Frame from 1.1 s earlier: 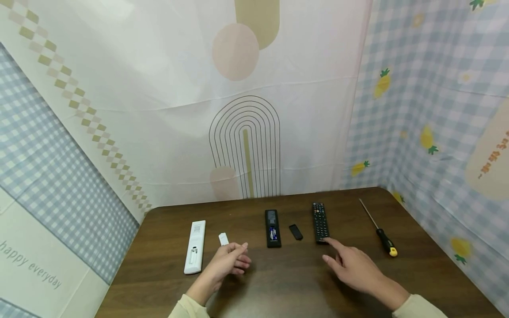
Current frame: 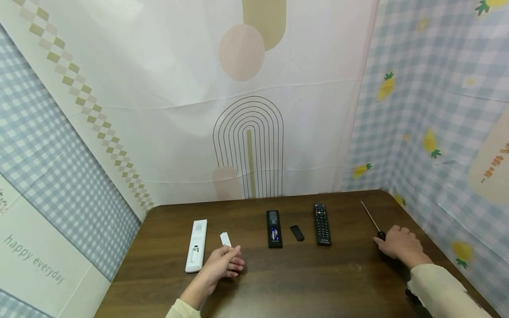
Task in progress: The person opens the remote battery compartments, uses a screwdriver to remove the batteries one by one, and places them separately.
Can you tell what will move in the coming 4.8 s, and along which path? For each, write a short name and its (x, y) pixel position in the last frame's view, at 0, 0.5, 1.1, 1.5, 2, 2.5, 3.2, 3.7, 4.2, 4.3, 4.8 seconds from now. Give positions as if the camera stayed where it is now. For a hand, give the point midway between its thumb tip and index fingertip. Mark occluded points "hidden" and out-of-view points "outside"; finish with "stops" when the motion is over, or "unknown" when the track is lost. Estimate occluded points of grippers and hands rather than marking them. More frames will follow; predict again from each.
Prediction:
black and yellow screwdriver: (380, 231) (381, 232) (374, 225) (349, 224) (338, 235) (337, 240) (311, 260) (310, 255) (309, 253) (310, 252) (327, 239)
left hand: (243, 250) (244, 251) (246, 252) (244, 252) (243, 251) (252, 250) (266, 243) (262, 246) (260, 249) (261, 249) (268, 237)
right hand: (387, 234) (388, 237) (379, 230) (352, 230) (341, 240) (339, 245) (314, 266) (314, 260) (311, 256) (312, 255) (329, 244)

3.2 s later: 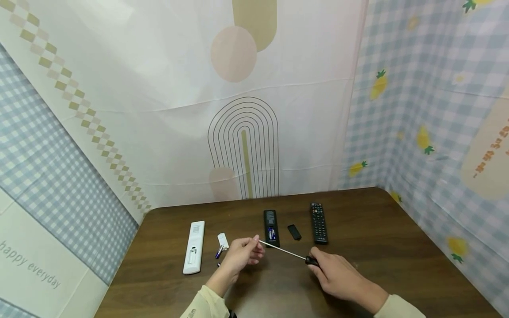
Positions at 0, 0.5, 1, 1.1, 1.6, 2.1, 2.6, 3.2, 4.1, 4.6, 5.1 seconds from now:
slim black remote: (271, 229) (271, 229) (271, 229) (271, 229) (271, 229) (272, 228) (270, 226) (252, 208) (250, 204) (253, 205) (247, 206)
black and yellow screwdriver: (307, 259) (306, 254) (305, 251) (306, 250) (323, 237) (331, 233) (328, 234) (315, 244) (306, 241) (301, 238) (302, 239)
blue battery: (270, 235) (270, 235) (270, 235) (270, 235) (270, 235) (271, 235) (270, 234) (259, 216) (260, 212) (262, 213) (258, 213)
blue battery: (274, 235) (274, 235) (274, 235) (274, 235) (274, 235) (274, 235) (273, 232) (261, 214) (261, 209) (265, 211) (259, 211)
left hand: (263, 242) (259, 246) (257, 249) (258, 249) (264, 237) (272, 227) (271, 223) (255, 210) stops
right hand: (311, 265) (310, 258) (308, 255) (309, 254) (325, 242) (333, 237) (330, 238) (317, 245) (310, 245) (306, 244) (306, 243)

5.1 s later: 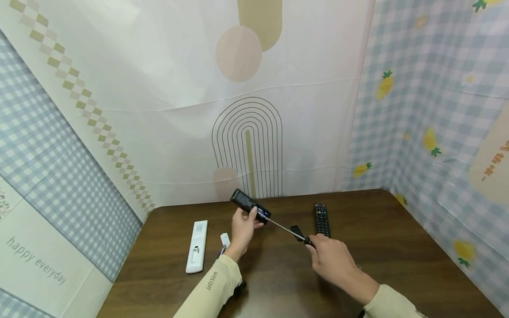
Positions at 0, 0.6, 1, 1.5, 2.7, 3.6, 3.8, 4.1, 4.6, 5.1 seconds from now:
blue battery: (261, 214) (259, 216) (263, 213) (267, 215) (317, 213) stops

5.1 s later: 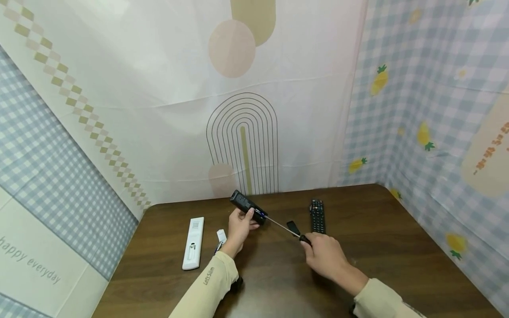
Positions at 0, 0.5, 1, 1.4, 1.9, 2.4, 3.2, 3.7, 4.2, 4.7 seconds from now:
slim black remote: (249, 208) (245, 207) (244, 207) (248, 209) (249, 208) (249, 210) (263, 224) stops
black and yellow screwdriver: (301, 237) (301, 238) (300, 241) (303, 238) (305, 238) (303, 239) (307, 242) (309, 241) (316, 242) (325, 241)
blue battery: (259, 213) (256, 211) (256, 211) (271, 225) (290, 254) stops
left hand: (255, 209) (251, 209) (250, 208) (255, 210) (254, 209) (253, 210) (266, 221) (267, 226) (264, 230) (260, 232)
right hand: (303, 243) (302, 242) (302, 244) (303, 242) (306, 240) (304, 244) (309, 244) (311, 245) (317, 245) (325, 243)

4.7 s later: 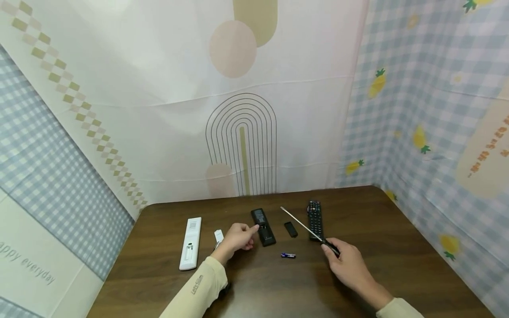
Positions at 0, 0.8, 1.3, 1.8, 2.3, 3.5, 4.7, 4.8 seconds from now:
black and yellow screwdriver: (323, 241) (354, 231) (361, 223) (365, 219) stops
black remote with white label: (316, 221) (316, 221) (316, 221) (316, 221) (316, 221) (316, 221) (312, 216) (305, 215)
left hand: (258, 233) (249, 243) (249, 243) (245, 237) (240, 235) (293, 226) (314, 224) (307, 220)
right hand: (323, 244) (358, 236) (363, 231) (366, 228) (368, 222) (347, 246) (344, 244) (342, 244)

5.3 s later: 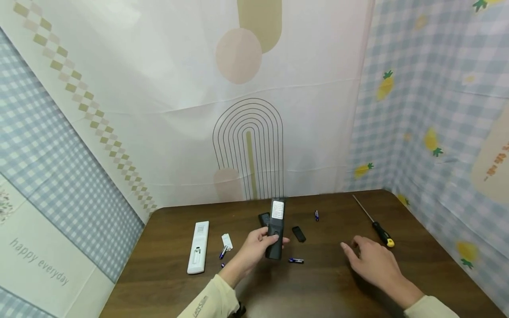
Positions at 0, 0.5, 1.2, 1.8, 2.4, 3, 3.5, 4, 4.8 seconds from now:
black remote with white label: (276, 229) (265, 227) (269, 228) (270, 227) (272, 227) (266, 225) (271, 228) (312, 230) (323, 228)
short black battery cover: (274, 246) (270, 245) (274, 245) (276, 242) (276, 242) (287, 241) (300, 245) (339, 235) (338, 235)
left hand: (281, 231) (273, 231) (274, 231) (277, 230) (279, 231) (271, 228) (276, 231) (315, 234) (323, 228)
right hand: (346, 249) (330, 252) (279, 242) (275, 240) (276, 240) (282, 240) (301, 240) (338, 231) (338, 231)

